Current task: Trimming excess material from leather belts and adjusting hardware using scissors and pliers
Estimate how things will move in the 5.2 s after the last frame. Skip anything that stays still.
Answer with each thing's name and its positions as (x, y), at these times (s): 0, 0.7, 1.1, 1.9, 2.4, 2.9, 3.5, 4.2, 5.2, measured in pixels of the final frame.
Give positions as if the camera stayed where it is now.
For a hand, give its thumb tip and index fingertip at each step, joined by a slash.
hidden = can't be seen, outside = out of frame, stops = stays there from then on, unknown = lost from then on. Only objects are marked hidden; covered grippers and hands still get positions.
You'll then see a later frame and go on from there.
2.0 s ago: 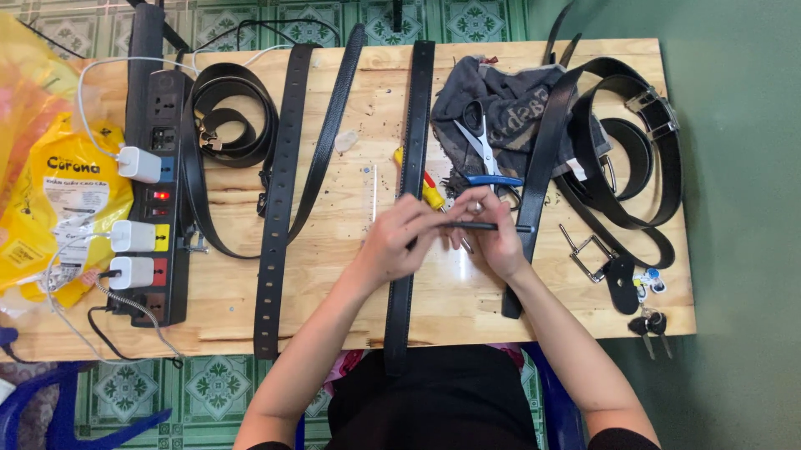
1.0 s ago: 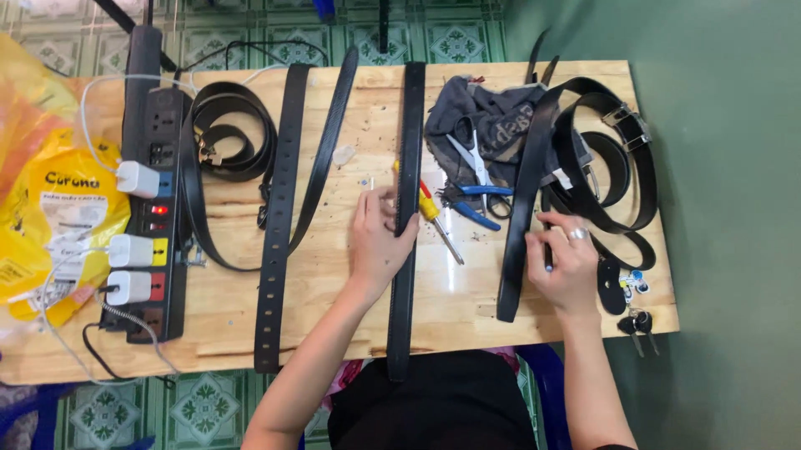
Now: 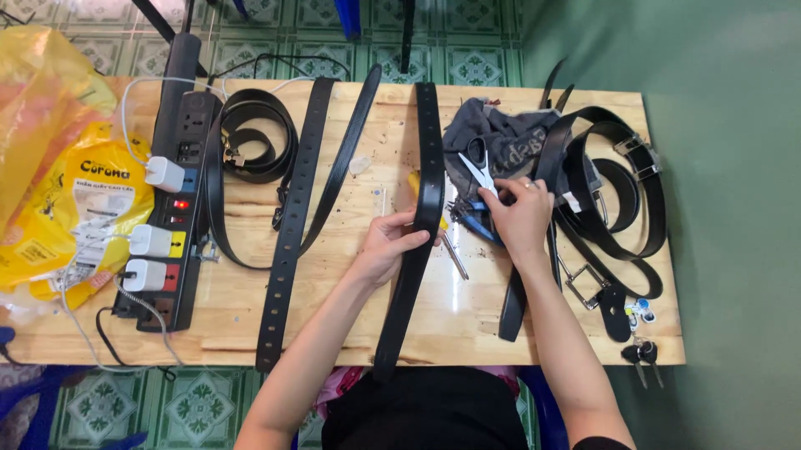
black-handled scissors: (483, 176) (493, 213) (461, 227) (456, 228) (455, 228) (455, 229) (455, 229) (453, 228) (432, 212)
black leather belt strap without buckle: (427, 222) (418, 212) (409, 212) (410, 214) (411, 214) (411, 214) (412, 214) (411, 214) (406, 217)
left hand: (431, 234)/(429, 213) (419, 213)/(421, 201) (415, 214)/(414, 198) (419, 216)/(417, 197) (419, 218)/(417, 197) (418, 218)/(418, 200) (420, 218)/(417, 197) (420, 218)/(417, 197) (412, 216)/(413, 192)
right hand: (481, 191)/(495, 184) (486, 212)/(482, 193) (457, 231)/(456, 217) (455, 230)/(445, 218) (454, 230)/(446, 219) (454, 231)/(445, 221) (454, 229)/(444, 221) (453, 231)/(443, 221) (440, 225)/(432, 215)

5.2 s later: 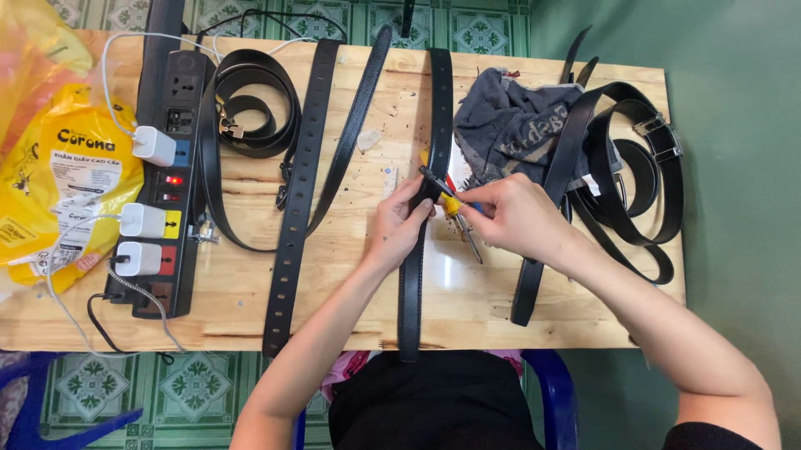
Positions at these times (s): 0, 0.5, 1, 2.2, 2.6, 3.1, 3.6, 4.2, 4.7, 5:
black-handled scissors: (459, 196) (464, 207) (458, 192) (444, 186) (454, 184) (456, 186) stops
right hand: (468, 211)/(458, 200) (460, 207)/(452, 199) (469, 202)/(461, 193) (474, 198)/(465, 193) (462, 196)/(464, 202) (458, 192)/(457, 196) (460, 196)/(460, 198) (472, 197)/(490, 204) (465, 197)/(460, 190) (475, 207)/(465, 194)

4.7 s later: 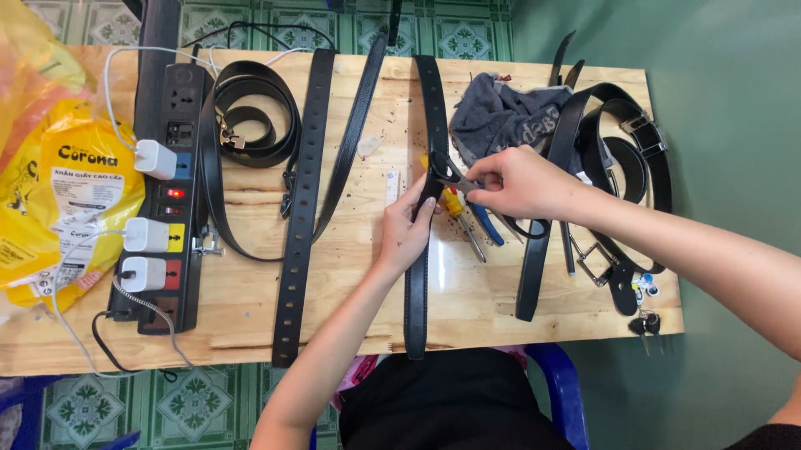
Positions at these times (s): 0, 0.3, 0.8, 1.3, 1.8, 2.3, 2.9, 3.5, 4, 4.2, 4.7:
black-handled scissors: (471, 186) (470, 187) (468, 181) (452, 189) (462, 183) (462, 180) (463, 185) (465, 178) (451, 181) (470, 182) (471, 181)
right hand: (473, 197)/(467, 190) (483, 206)/(472, 194) (484, 194)/(484, 182) (492, 204)/(477, 193) (480, 188)/(474, 200) (481, 189)/(474, 188) (478, 195)/(469, 192) (474, 190)/(474, 208) (485, 187)/(470, 191) (477, 190)/(467, 192) (472, 187)/(466, 193)

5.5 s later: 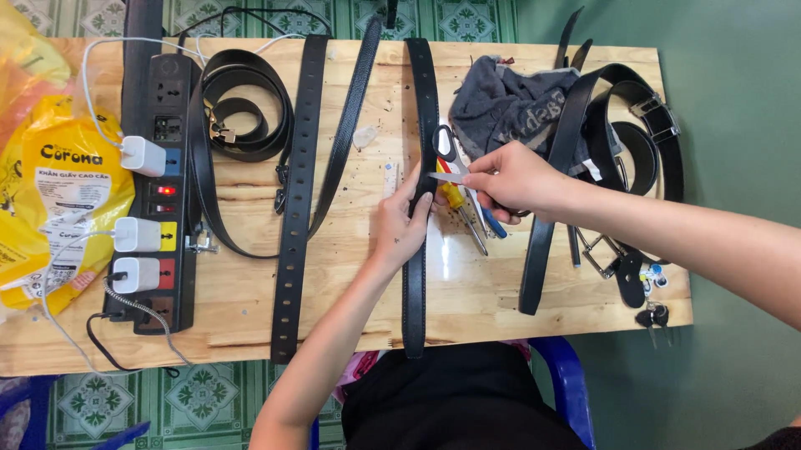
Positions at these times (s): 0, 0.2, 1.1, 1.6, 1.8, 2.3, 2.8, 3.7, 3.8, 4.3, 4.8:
black-handled scissors: (468, 176) (465, 176) (456, 179) (452, 171) (439, 191) (464, 176) (467, 181) (467, 178) (466, 177) (456, 170) (460, 180)
left hand: (429, 194)/(427, 156) (430, 196)/(428, 158) (429, 200)/(427, 163) (428, 200)/(424, 160) (429, 200)/(426, 161) (430, 198)/(430, 159) (426, 193)/(427, 161) (383, 187)/(425, 157) (403, 184)/(422, 158) (425, 198)/(428, 158) (412, 185)/(421, 158)
right hand: (469, 182)/(458, 185) (475, 195)/(461, 162) (491, 200)/(492, 194) (470, 196)/(471, 204) (469, 193)/(473, 195) (475, 167)/(493, 155) (501, 177)/(496, 175) (478, 184)/(468, 204) (481, 186)/(473, 204) (492, 181)/(482, 177) (484, 188)/(479, 182)

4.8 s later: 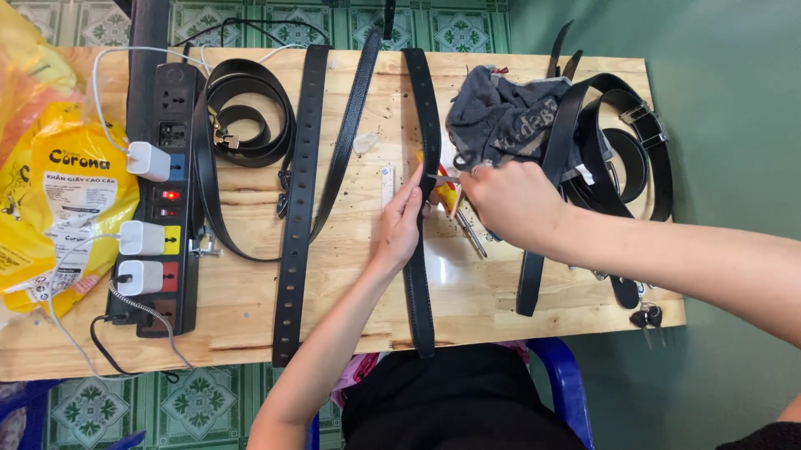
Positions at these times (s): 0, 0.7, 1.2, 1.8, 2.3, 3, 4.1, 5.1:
black-handled scissors: (459, 181) (461, 175) (466, 172) (468, 178) (453, 165) (462, 172) (463, 175) (454, 191)
left hand: (412, 187)/(420, 160) (421, 189)/(424, 157) (404, 180)/(422, 159) (386, 184)/(423, 157) (402, 183)/(420, 158) (403, 186)/(423, 160) (386, 182)/(427, 154) (429, 188)/(425, 185)
right hand: (482, 188)/(477, 183) (475, 172)/(476, 169) (489, 168)/(487, 164) (475, 187)/(466, 190) (492, 202)/(466, 177) (491, 181)/(482, 173) (491, 173)/(489, 173) (506, 202)/(491, 190)

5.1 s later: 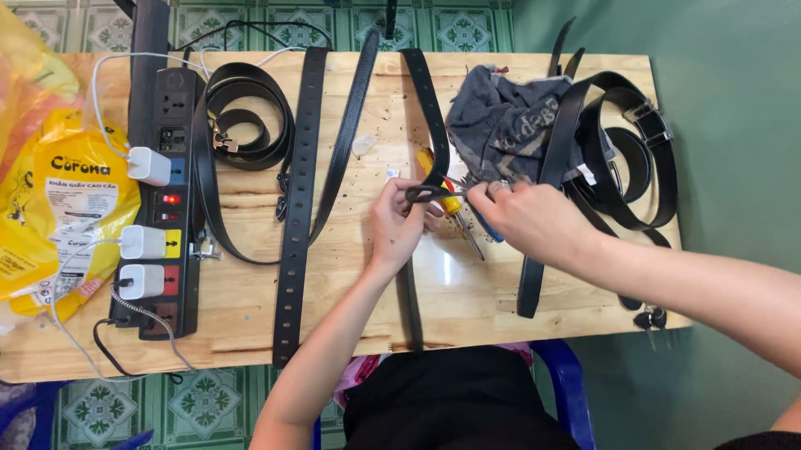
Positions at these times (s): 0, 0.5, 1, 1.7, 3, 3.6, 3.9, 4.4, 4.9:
black-handled scissors: (451, 193) (459, 194) (454, 190) (453, 172) (457, 179) (475, 193) (505, 183) (543, 161) (538, 154)
left hand: (426, 190)/(423, 187) (436, 199)/(433, 166) (426, 199)/(427, 164) (422, 194)/(422, 159) (419, 192)/(419, 160) (430, 196)/(424, 165) (418, 188)/(409, 178) (433, 191)/(428, 173) (437, 187)/(432, 171)
right hand: (503, 204)/(488, 192) (508, 192)/(492, 184) (498, 182)/(492, 186) (498, 190)/(487, 186) (511, 170)/(493, 162) (495, 212)/(478, 215) (538, 225)/(534, 199) (573, 188)/(552, 162) (502, 175)/(493, 174)

